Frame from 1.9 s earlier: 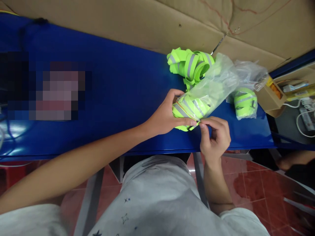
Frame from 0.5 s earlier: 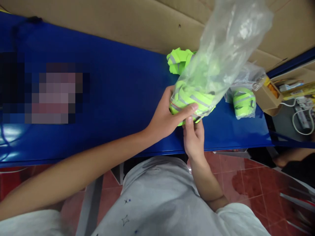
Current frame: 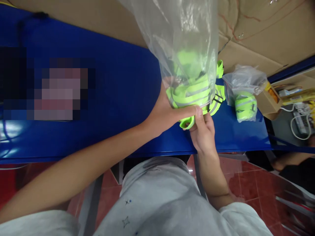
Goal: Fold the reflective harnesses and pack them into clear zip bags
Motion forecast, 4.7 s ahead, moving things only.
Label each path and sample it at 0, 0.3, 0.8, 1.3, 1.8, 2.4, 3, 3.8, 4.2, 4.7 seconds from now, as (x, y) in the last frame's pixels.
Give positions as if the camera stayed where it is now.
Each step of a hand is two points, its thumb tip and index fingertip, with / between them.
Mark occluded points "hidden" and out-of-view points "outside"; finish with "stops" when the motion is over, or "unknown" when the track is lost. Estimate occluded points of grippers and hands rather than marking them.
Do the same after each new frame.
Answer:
folded neon reflective harness: (190, 97) (191, 94) (183, 82) (165, 87) (167, 87) (162, 118) (168, 119) (162, 139) (163, 133) (164, 123)
clear zip bag: (185, 43) (179, 49) (169, 59) (162, 87) (163, 87) (163, 117) (170, 114) (174, 136) (173, 130) (165, 117)
left hand: (203, 108)/(184, 77) (206, 105)/(200, 96) (196, 99)/(194, 97) (190, 98)/(195, 103) (199, 136)/(193, 135) (191, 108)/(188, 108) (185, 94)/(184, 96) (185, 132)/(184, 133) (184, 117)/(182, 122) (171, 92)/(171, 99)
right hand: (199, 109)/(191, 108) (197, 104)/(194, 111) (183, 107)/(192, 104) (180, 103)/(179, 101) (183, 93)/(180, 95) (178, 115)/(176, 119) (190, 106)/(186, 103) (183, 117)/(181, 117) (189, 118)/(184, 107) (181, 112)/(185, 115)

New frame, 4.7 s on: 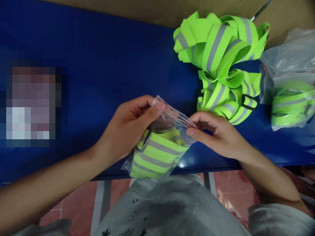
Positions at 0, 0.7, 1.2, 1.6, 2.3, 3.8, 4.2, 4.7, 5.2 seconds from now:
folded neon reflective harness: (157, 153) (154, 142) (157, 147) (160, 153) (169, 164) (168, 159) (141, 40) stops
clear zip bag: (160, 141) (157, 130) (160, 135) (164, 141) (171, 152) (169, 148) (138, 42) stops
left hand: (169, 102)/(170, 113) (149, 83)/(156, 100) (149, 90)/(151, 108) (159, 99)/(159, 118) (177, 116)/(169, 130) (171, 114)/(177, 122) (100, 47)/(62, 5) (170, 127)/(177, 129) (172, 134)/(177, 135)
right hand: (186, 130)/(191, 132) (195, 122)/(201, 127) (194, 129)/(201, 134) (192, 134)/(199, 137) (190, 139)/(196, 141) (194, 139)/(201, 142) (301, 69)/(304, 60) (288, 78)/(291, 65) (287, 82)/(285, 72)

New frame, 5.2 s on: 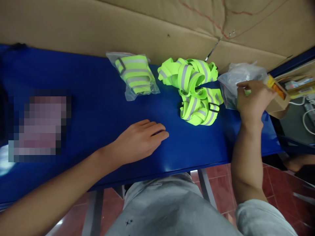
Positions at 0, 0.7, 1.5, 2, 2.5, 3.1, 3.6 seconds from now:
neon reflective harness with black buckles: (200, 106) (177, 128) (184, 125) (185, 130) (187, 134) (174, 150) (174, 156)
left hand: (161, 134)/(166, 136) (167, 132)/(166, 109) (168, 169)/(150, 151) unknown
right hand: (237, 92)/(235, 86) (181, 124)/(179, 114) (222, 103)/(211, 89) unknown

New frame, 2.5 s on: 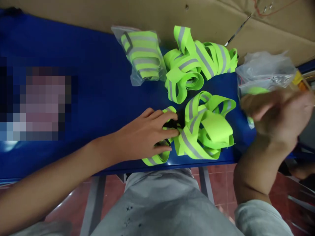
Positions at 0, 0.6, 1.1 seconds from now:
neon reflective harness with black buckles: (194, 130) (181, 143) (180, 149)
left hand: (169, 144)/(176, 134) (163, 124)/(165, 116) (167, 127)/(166, 123)

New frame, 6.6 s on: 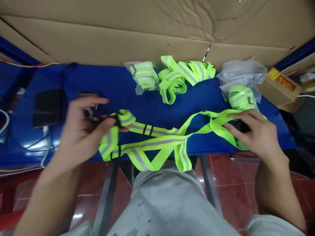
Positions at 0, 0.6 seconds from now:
neon reflective harness with black buckles: (167, 140) (175, 135)
right hand: (225, 125)/(228, 117) (206, 109)/(209, 109)

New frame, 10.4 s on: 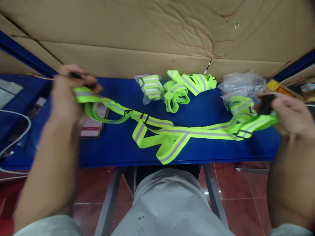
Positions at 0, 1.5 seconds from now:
left hand: (104, 79)/(101, 74) (163, 126)/(170, 114)
right hand: (254, 100)/(243, 95) (181, 110)/(178, 109)

